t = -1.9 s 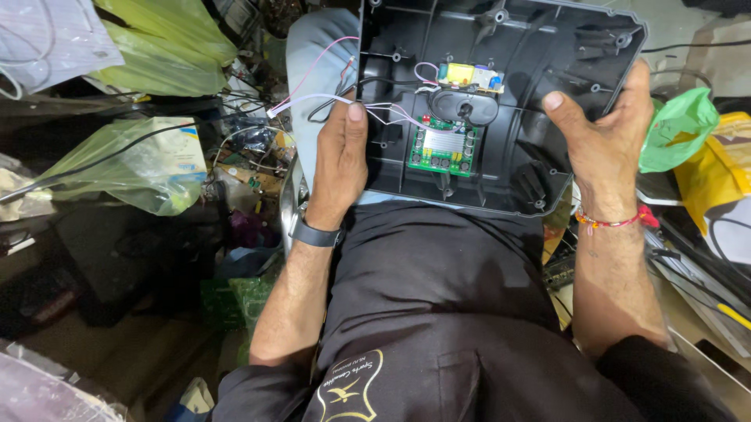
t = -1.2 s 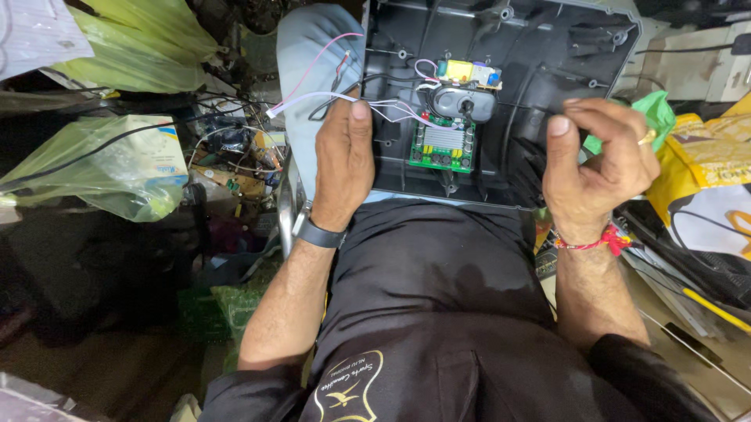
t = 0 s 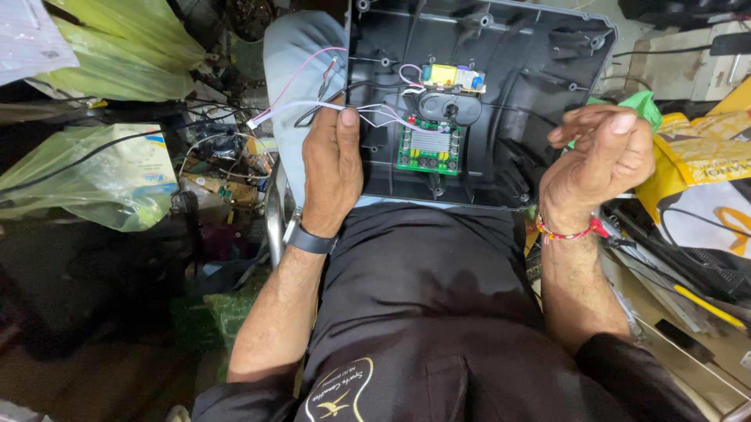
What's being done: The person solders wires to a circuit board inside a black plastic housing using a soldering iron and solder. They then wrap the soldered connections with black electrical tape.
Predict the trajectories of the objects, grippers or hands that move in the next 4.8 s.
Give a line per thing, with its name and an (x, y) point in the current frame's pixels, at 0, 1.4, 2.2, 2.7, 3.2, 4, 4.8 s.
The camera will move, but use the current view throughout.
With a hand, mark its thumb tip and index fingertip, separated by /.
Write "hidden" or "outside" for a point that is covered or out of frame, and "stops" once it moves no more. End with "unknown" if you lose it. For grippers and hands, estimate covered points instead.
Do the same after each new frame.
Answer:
black plastic housing with circuit boards: (472, 103) (460, 107) (476, 119) (476, 120) (463, 112) stops
white and lilac ribbon wire: (346, 108) (346, 120) (349, 141) (348, 144) (345, 116) (350, 117) (349, 111)
left hand: (349, 109)/(353, 92) (348, 121)/(349, 115) (354, 142)/(353, 121) (354, 145)/(353, 124) (346, 122)/(349, 114) (352, 125)/(348, 101) (351, 117)/(355, 98)
right hand: (626, 119)/(592, 126) (467, 133)/(510, 107) (498, 95)/(514, 86) (501, 102)/(510, 85) (493, 118)/(499, 105) (454, 163)/(456, 152) (532, 146)/(534, 148)

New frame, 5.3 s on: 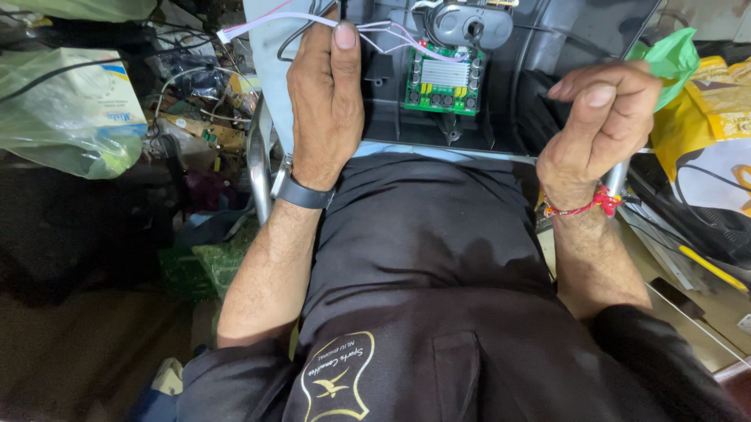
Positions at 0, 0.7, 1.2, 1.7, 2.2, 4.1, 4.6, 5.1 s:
black plastic housing with circuit boards: (487, 41) (492, 14) (462, 23) (478, 21) (372, 101) hidden hidden hidden
white and lilac ribbon wire: (343, 25) (333, 22) (332, 26) (320, 36) (116, 202) hidden hidden hidden
left hand: (345, 34)/(350, 15) (332, 31)/(341, 25) (329, 34)/(333, 44) (319, 46)/(323, 69) (116, 214)/(112, 145) unknown
right hand: (597, 89)/(592, 84) (541, 64)/(573, 54) outside (559, 59)/outside unknown

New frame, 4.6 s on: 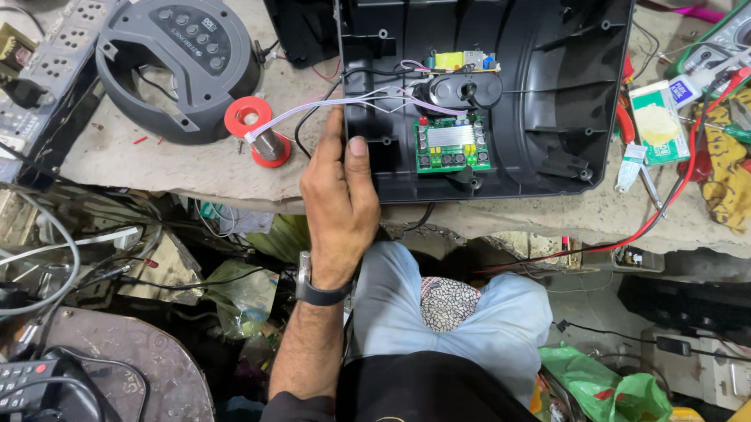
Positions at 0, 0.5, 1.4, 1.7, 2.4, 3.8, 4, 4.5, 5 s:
black plastic housing with circuit boards: (479, 88) (480, 91) (486, 104) stops
black electrical tape roll: hidden outside (547, 193) (537, 177) (548, 178) (536, 177) (535, 178) (531, 182) (531, 183)
white and lilac ribbon wire: (350, 101) (371, 101) (371, 110) stops
left hand: (358, 136)/(337, 102) (415, 178)/(428, 158) (533, 208)/(533, 174) (510, 203)/(496, 203) (538, 214)/(542, 185) (501, 212)/(536, 191) (500, 212)/(532, 194) (499, 212)/(523, 199) (519, 210)/(528, 185)

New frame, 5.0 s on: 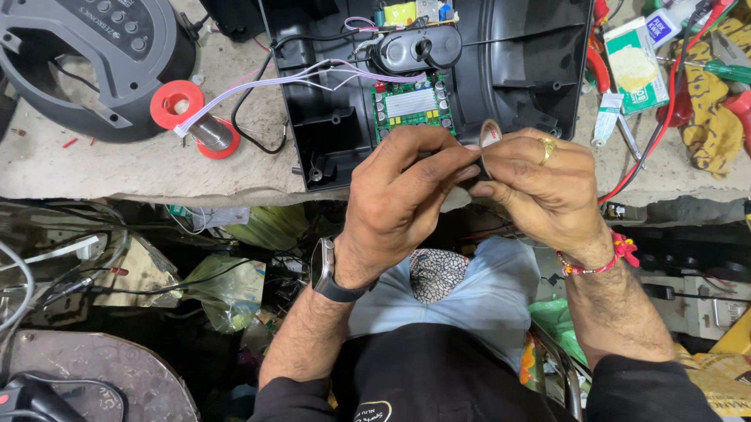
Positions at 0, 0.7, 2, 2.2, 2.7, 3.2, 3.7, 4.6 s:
left hand: (471, 173)/(472, 145) (470, 159)/(457, 145) (483, 173)/(476, 147) (472, 166)/(476, 129) (462, 174)/(488, 153) (473, 176)/(483, 158) (475, 178)/(486, 141) (464, 175)/(484, 158)
right hand: (471, 194)/(483, 171) (474, 193)/(481, 173) (488, 179)/(493, 162) (494, 177)/(500, 159) (489, 181)/(500, 163) stops

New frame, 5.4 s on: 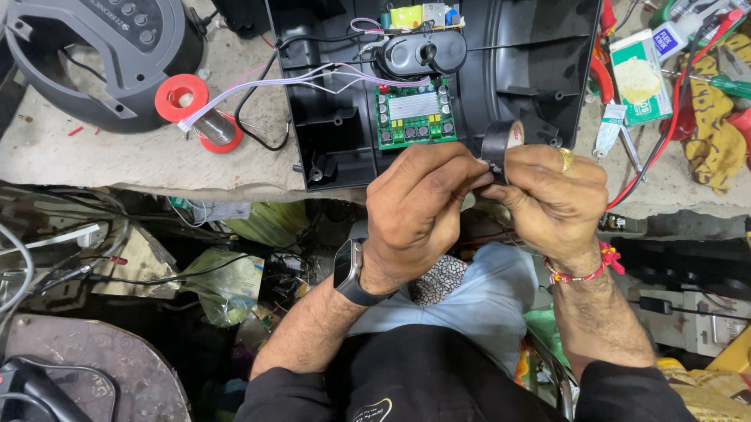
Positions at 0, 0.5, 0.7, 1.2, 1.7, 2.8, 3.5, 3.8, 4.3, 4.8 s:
left hand: (468, 177)/(478, 164) (482, 175)/(476, 158) (469, 178)/(474, 161) (470, 176)/(474, 164) (451, 183)/(475, 163) (462, 179)/(473, 165) (460, 179)/(472, 153) (473, 185)/(464, 159) (466, 168)/(475, 134) (465, 161)/(462, 143)
right hand: (483, 187)/(504, 175) (488, 182)/(505, 170) (487, 182)/(505, 173) (481, 181)/(499, 170) (481, 186)/(499, 174) (481, 186)/(496, 172) (484, 187)/(498, 174) (479, 186)/(492, 172) (475, 181)/(489, 163) (475, 177)/(484, 162)

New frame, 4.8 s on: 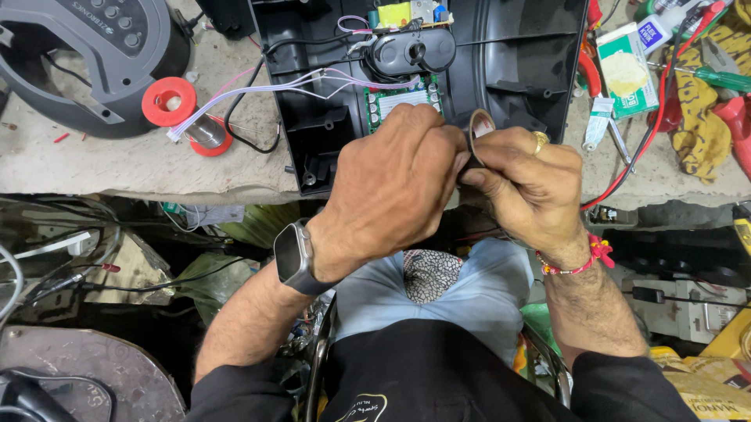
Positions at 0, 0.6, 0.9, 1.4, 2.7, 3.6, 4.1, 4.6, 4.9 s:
black electrical tape roll: (479, 136) (485, 117) (443, 124) (423, 37) (430, 75) (434, 114) (416, 120) (427, 130) (423, 138)
white and lilac ribbon wire: (287, 86) (287, 86) (287, 86) (287, 86) (359, 136) (369, 152) (372, 161) (392, 149) (395, 150)
left hand: (456, 158)/(452, 140) (452, 153)/(448, 138) (446, 157)/(435, 139) (358, 133)/(317, 104) (353, 157)/(343, 139) (371, 169)/(362, 144) (375, 177)/(347, 167) (380, 181)/(368, 172) (373, 171)/(374, 162)
right hand: (467, 173)/(475, 159) (468, 163)/(494, 118) (459, 153)/(460, 115) (421, 87)/(440, 65) (421, 115)/(427, 100) (424, 151)/(427, 142) (411, 151)/(409, 144) (408, 158)/(414, 154) (406, 161)/(413, 160)

